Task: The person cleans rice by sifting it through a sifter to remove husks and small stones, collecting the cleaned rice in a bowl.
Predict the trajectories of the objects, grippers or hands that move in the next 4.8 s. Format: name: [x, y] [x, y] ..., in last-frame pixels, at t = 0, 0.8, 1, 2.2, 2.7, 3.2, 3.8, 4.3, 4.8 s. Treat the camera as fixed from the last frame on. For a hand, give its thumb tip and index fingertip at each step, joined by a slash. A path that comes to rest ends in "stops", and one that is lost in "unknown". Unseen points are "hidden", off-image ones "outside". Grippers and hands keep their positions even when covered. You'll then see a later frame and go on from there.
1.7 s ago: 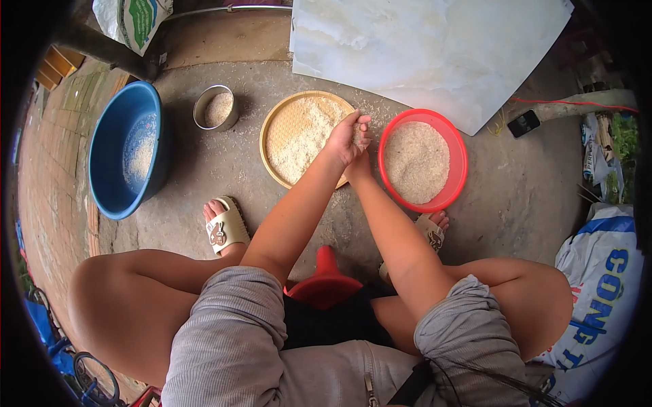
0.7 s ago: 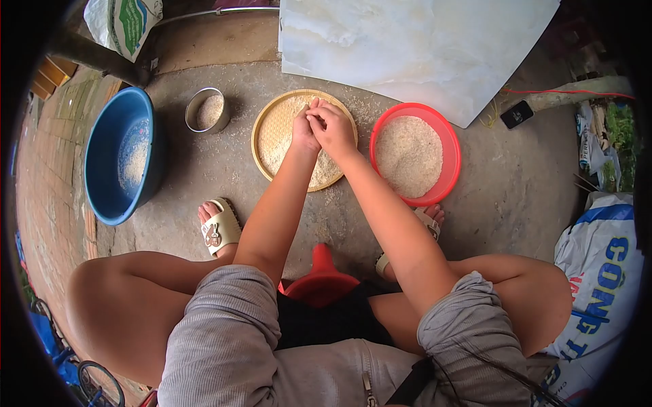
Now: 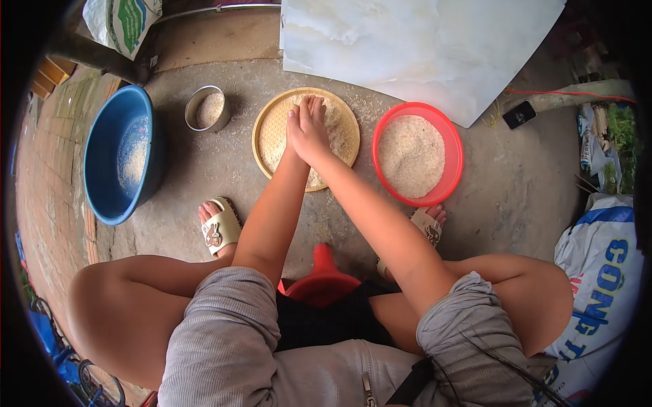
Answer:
white rice grains: [308, 130] [304, 133] [303, 135] [312, 144] [311, 147] [315, 146] [310, 145] [314, 145] [319, 147]
left hand: [292, 109]/[308, 95] [288, 108]/[301, 103] [265, 104]/[278, 97] [306, 119]/[303, 108] [320, 118]/[321, 115] [323, 113]/[326, 107] [324, 107]/[324, 102] [316, 107]/[315, 98] [338, 123]/[341, 112]
right hand: [288, 113]/[310, 98] [287, 116]/[293, 115] [296, 105]/[292, 107] [340, 124]/[339, 127] [341, 113]/[328, 116] [345, 121]/[331, 127] [341, 124]/[327, 126] [342, 127]/[338, 135] [342, 127]/[336, 136]

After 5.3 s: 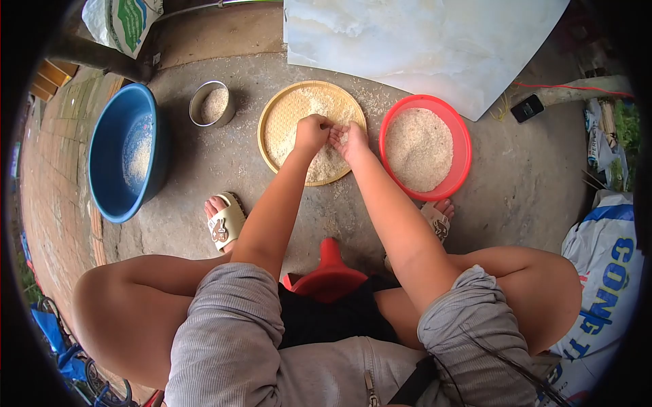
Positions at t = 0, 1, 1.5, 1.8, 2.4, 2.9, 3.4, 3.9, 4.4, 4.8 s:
white rice grains: [324, 140] [323, 128] [322, 127] [318, 126] [310, 128] [308, 135] [305, 143] [308, 141] [319, 136] [327, 136]
left hand: [329, 130]/[330, 124] [328, 99]/[341, 97] [321, 90]/[341, 82] [315, 90]/[329, 84] [304, 90]/[319, 84] [242, 84]/[252, 76] [201, 90]/[201, 95] [308, 103]/[306, 92] [304, 117]/[307, 113] [357, 118]/[360, 114]
right hand: [351, 120]/[335, 126] [328, 91]/[327, 108] [316, 97]/[322, 101] [310, 101]/[314, 103] [292, 99]/[299, 84] [254, 97]/[252, 84] [319, 121]/[315, 117] [326, 130]/[325, 123] [342, 126]/[341, 123] [357, 111]/[350, 104]

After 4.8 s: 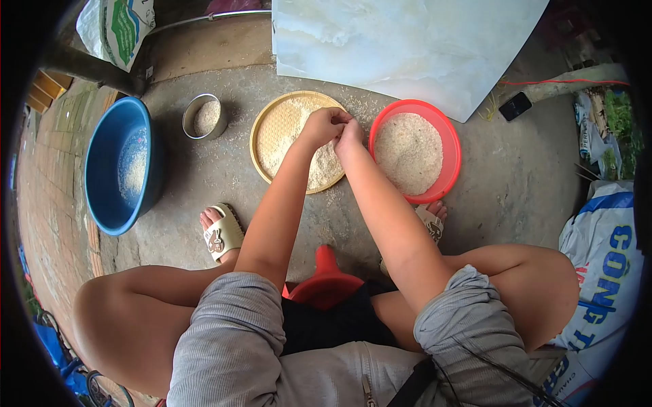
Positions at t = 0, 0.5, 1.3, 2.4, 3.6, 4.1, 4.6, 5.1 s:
white rice grains: [318, 144] [318, 148] [318, 150] [319, 150] [316, 151] [314, 150] [308, 142] [304, 138]
left hand: [346, 126]/[349, 121] [321, 138]/[323, 134] [328, 140]/[326, 135] [329, 125]/[321, 127] [314, 125]/[310, 120] [321, 129]/[318, 127] [297, 110]/[314, 107] [291, 113]/[303, 108]
right hand: [346, 119]/[339, 112] [349, 126]/[335, 130] [350, 124]/[345, 132] [346, 122]/[337, 124] [341, 118]/[329, 119] [343, 122]/[330, 124] [316, 105]/[305, 115] [289, 121]/[292, 122]

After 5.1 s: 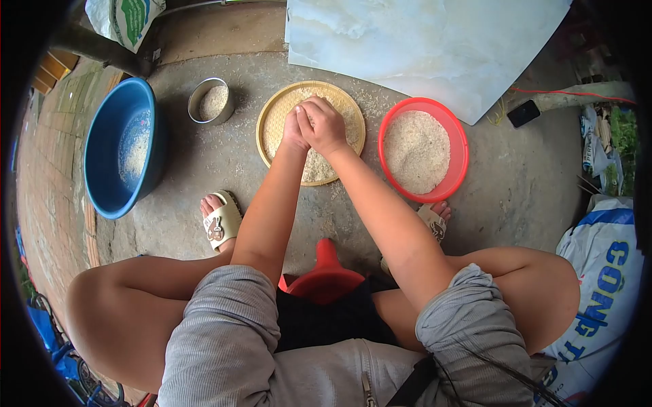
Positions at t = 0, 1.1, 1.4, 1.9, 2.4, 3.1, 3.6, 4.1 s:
white rice grains: [314, 128] [304, 140] [303, 140] [317, 140] [326, 144] [321, 139] [329, 138] [305, 126]
left hand: [301, 102]/[314, 98] [205, 80]/[215, 78] [223, 91]/[212, 88] [313, 125]/[314, 112] [335, 114]/[335, 108] [339, 130]/[341, 125] [355, 103]/[352, 98] [282, 63]/[302, 51]

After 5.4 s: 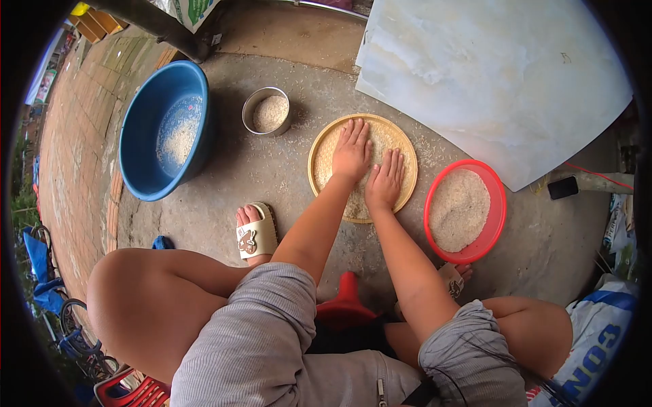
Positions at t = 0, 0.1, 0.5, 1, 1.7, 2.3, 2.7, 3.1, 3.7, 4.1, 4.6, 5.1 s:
white rice grains: [365, 168] [367, 170] [373, 183] [371, 183] [353, 178] [356, 182] [361, 181] [374, 185] [374, 184] [377, 185] [366, 173] [362, 182]
left hand: [369, 141]/[366, 124] [372, 142]/[369, 125] [389, 163]/[392, 152] [395, 162]/[396, 156] [331, 128]/[349, 122] [267, 96]/[253, 105] [362, 134]/[351, 115] [367, 174]/[378, 156] [403, 161]/[410, 143] [404, 159]/[407, 147] [354, 141]/[370, 139] [319, 129]/[331, 122]
right hand: [378, 166]/[392, 150] [379, 166]/[392, 150] [397, 161]/[399, 151] [403, 146]/[388, 144] [360, 153]/[372, 131] [378, 165]/[394, 148] [385, 163]/[396, 149] [398, 166]/[402, 155] [400, 150]/[384, 145] [401, 152]/[390, 148] [361, 156]/[360, 151] [386, 182]/[387, 172]

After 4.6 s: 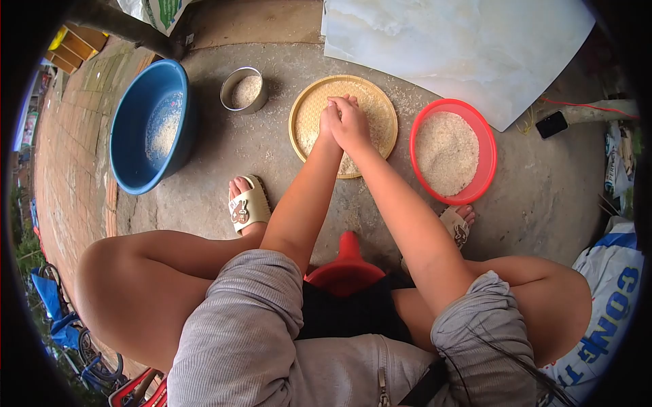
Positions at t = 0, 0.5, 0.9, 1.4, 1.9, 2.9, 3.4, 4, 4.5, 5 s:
white rice grains: [344, 124] [343, 136] [341, 139] [344, 138] [354, 140] [352, 138] [359, 137] [360, 140] [365, 137] [359, 128]
left hand: [329, 100]/[344, 95] [294, 95]/[305, 86] [233, 78]/[234, 83] [336, 87]/[340, 85] [363, 124]/[365, 121] [347, 93]/[339, 82] [385, 121]/[384, 118] [373, 125]/[373, 120] [383, 100]/[381, 101] [355, 97]/[372, 91]
right hand: [334, 103]/[333, 101] [366, 130]/[366, 121] [365, 130]/[366, 121] [360, 130]/[363, 124] [376, 123]/[379, 119] [389, 118]/[376, 121] [388, 121]/[381, 127] [393, 122]/[382, 123] [391, 110]/[382, 104] [356, 106]/[357, 104]

